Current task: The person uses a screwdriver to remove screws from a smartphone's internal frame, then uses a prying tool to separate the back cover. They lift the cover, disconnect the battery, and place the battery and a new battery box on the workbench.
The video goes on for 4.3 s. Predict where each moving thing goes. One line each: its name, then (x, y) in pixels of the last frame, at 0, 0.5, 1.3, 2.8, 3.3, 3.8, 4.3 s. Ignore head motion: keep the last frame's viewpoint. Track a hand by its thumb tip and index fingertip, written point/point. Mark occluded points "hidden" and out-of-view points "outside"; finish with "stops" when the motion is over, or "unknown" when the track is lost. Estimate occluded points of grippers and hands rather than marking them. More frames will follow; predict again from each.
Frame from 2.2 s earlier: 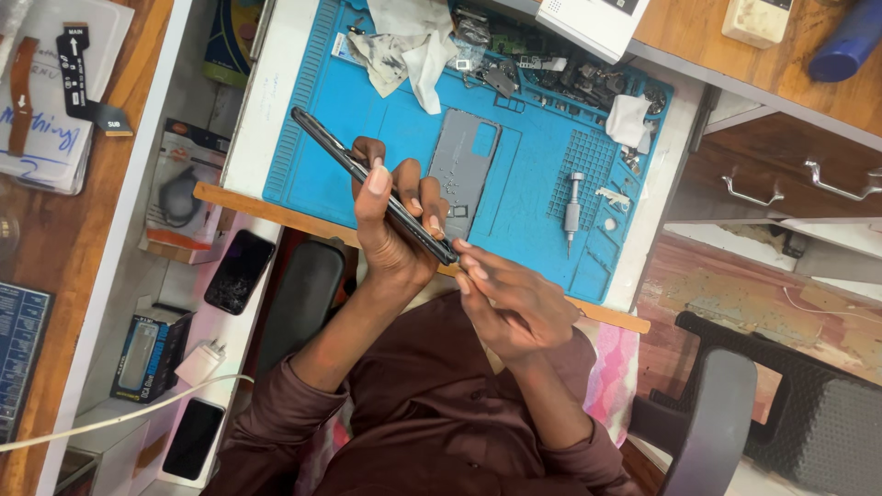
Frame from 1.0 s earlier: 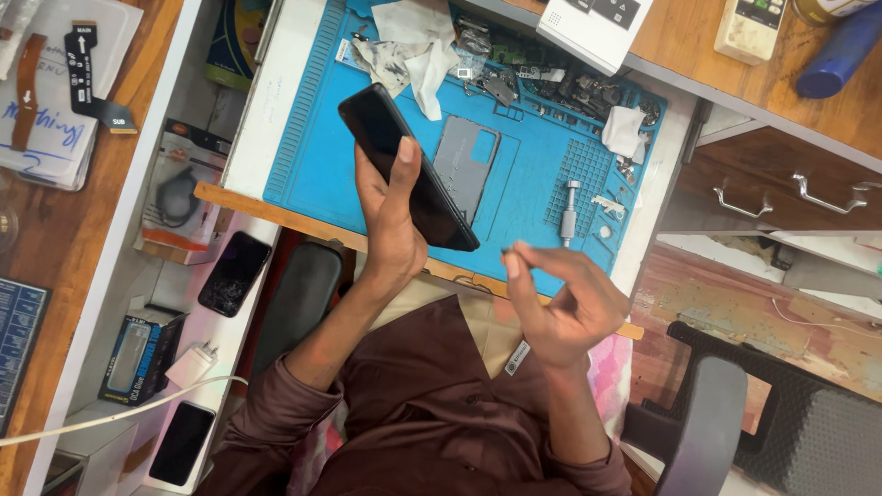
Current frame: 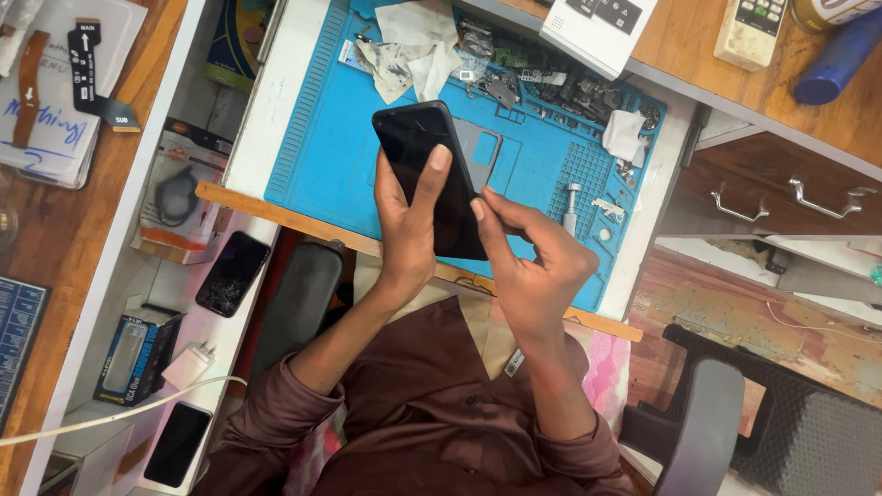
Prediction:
black smartphone: (431, 179) (431, 181) (456, 190) (459, 179) (467, 186) (479, 192) (485, 194)
small thin prying tool: (478, 196) (485, 196) (489, 202) hidden (514, 160) (537, 154) (544, 166)
left hand: (440, 154)/(430, 126) (448, 157)/(435, 134) (490, 247)/(469, 126) (511, 217)/(452, 143) (504, 230)/(461, 141) (508, 243)/(473, 145) (502, 240)/(455, 137)
right hand: (484, 206)/(495, 189) (483, 209)/(493, 202) (497, 212)/(504, 195) (493, 171)/(502, 174) (520, 168)/(528, 155) (548, 147)/(554, 132) (552, 154)/(561, 141)

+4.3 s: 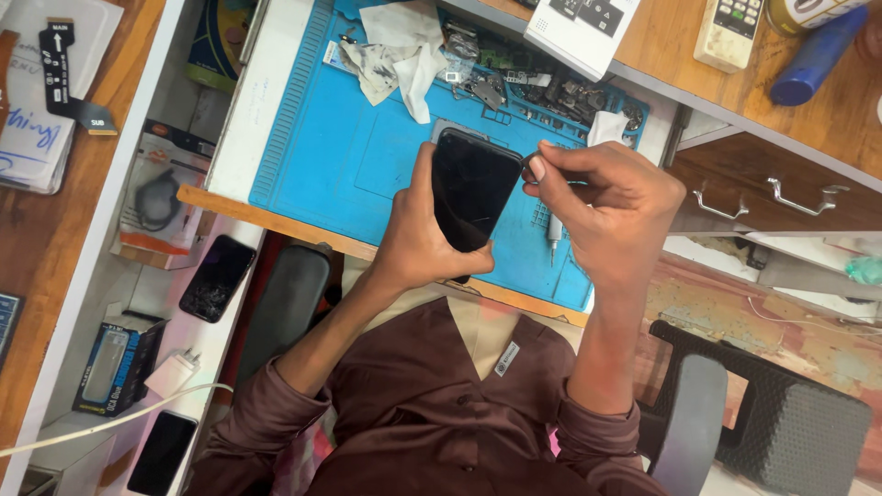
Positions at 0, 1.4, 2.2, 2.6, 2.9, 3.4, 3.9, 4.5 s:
black smartphone: (473, 197) (437, 191) (436, 216) (440, 220) (414, 212) (391, 178) (394, 179) (397, 183)
black inner phone frame: hidden (481, 194) (482, 224) (477, 229) (483, 227) (531, 196) (449, 218) (452, 222)
white and yellow phone battery: hidden hidden hidden hidden (417, 233) (391, 195) (394, 199) (398, 203)
left hand: (490, 243)/(442, 141) (448, 215)/(463, 137) (439, 256)/(465, 162) (444, 261)/(476, 168) (403, 252)/(467, 152) (356, 179)/(413, 89) (356, 194)/(406, 78) (363, 194)/(408, 80)
right hand: (537, 158)/(545, 144) (482, 205)/(500, 163) (457, 195)/(463, 181) (465, 201)/(470, 186) (485, 189)/(494, 175) (569, 171)/(573, 144) (473, 179)/(471, 150) (479, 176)/(482, 145)

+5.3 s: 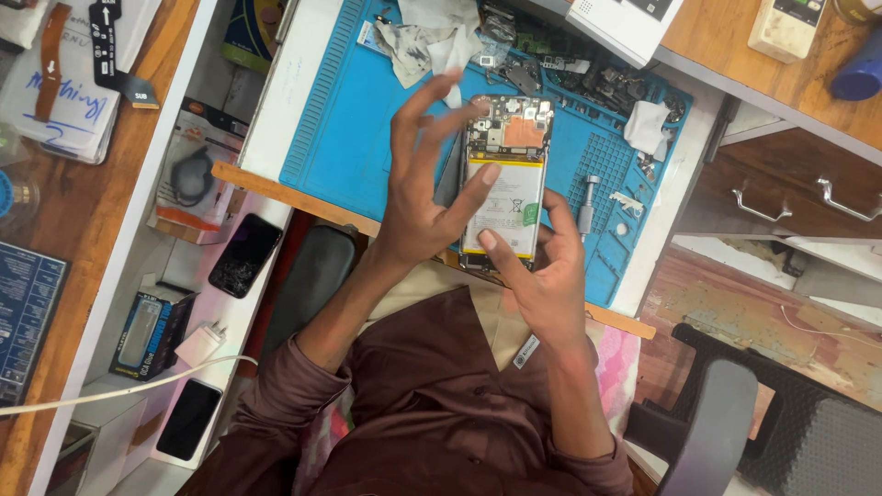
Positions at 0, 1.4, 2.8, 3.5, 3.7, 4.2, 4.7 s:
black smartphone: (504, 187) (499, 207) (481, 199) (487, 194) (480, 192) (431, 180) (436, 174)
white and yellow phone battery: (502, 208) (501, 229) (487, 224) (503, 242) (504, 240) (510, 228) (576, 161)
left hand: (493, 169)/(475, 113) (447, 142)/(441, 138) (413, 166)/(502, 138) (424, 171)/(502, 141) (421, 174)/(489, 146) (385, 196)/(427, 114) (357, 132)/(409, 70)
right hand: (485, 235)/(513, 188) (496, 258)/(517, 212) (522, 221)/(531, 194) (550, 252)/(550, 225) (546, 250)/(550, 223) (518, 234)/(532, 248) (585, 163)/(594, 151)

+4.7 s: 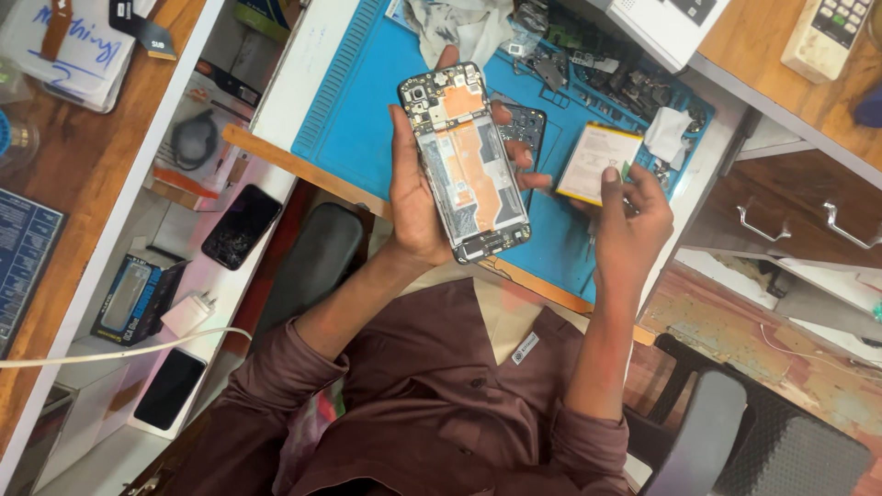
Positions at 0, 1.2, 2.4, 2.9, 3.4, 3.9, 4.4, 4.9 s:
black smartphone: (464, 164) (468, 166) (340, 107) (375, 122) (436, 135) (459, 166) (489, 221) (505, 250)
white and yellow phone battery: (599, 165) (609, 160) (652, 154) stops
white battery box: (666, 21) (666, 21) (666, 21) (666, 21) (693, 2) (589, 123) (575, 231) (623, 256)
left hand: (388, 110)/(449, 50) (401, 107)/(470, 55) (255, 81)/(300, 15) (287, 85)/(345, 16) (370, 74)/(450, 28) (399, 90)/(525, 124) (482, 133)/(566, 175) (518, 178)/(572, 229)
right hand: (609, 168)/(617, 158) (641, 180)/(642, 159) (524, 215)/(536, 223) (560, 182)/(573, 185) (699, 57)/(672, 61) (602, 213)/(581, 201) (650, 207)/(638, 186) (712, 215)/(716, 208)

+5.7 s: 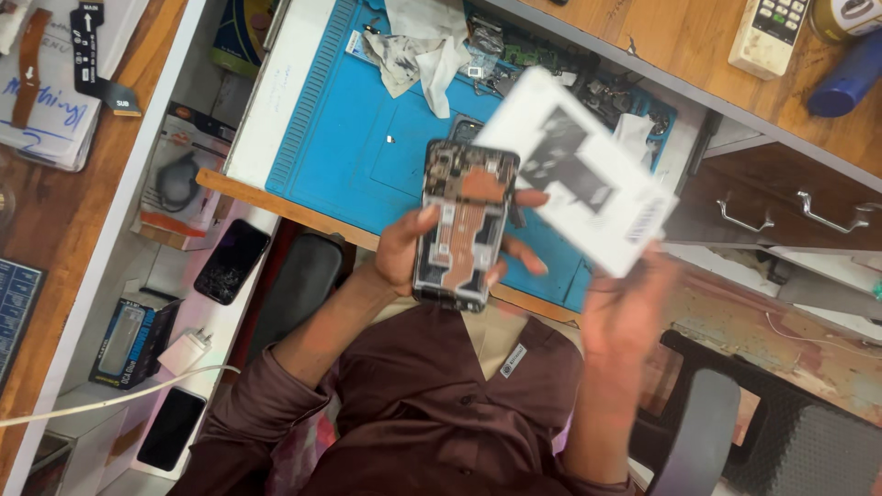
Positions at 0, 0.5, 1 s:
black smartphone: (463, 225) (430, 214) (417, 196)
white battery box: (575, 172) (488, 149) (503, 160)
left hand: (436, 210)/(535, 196) (397, 199)/(459, 117) (384, 176)/(437, 101)
right hand: (659, 245)/(649, 232) (552, 245)/(574, 230) (567, 241)/(610, 206)

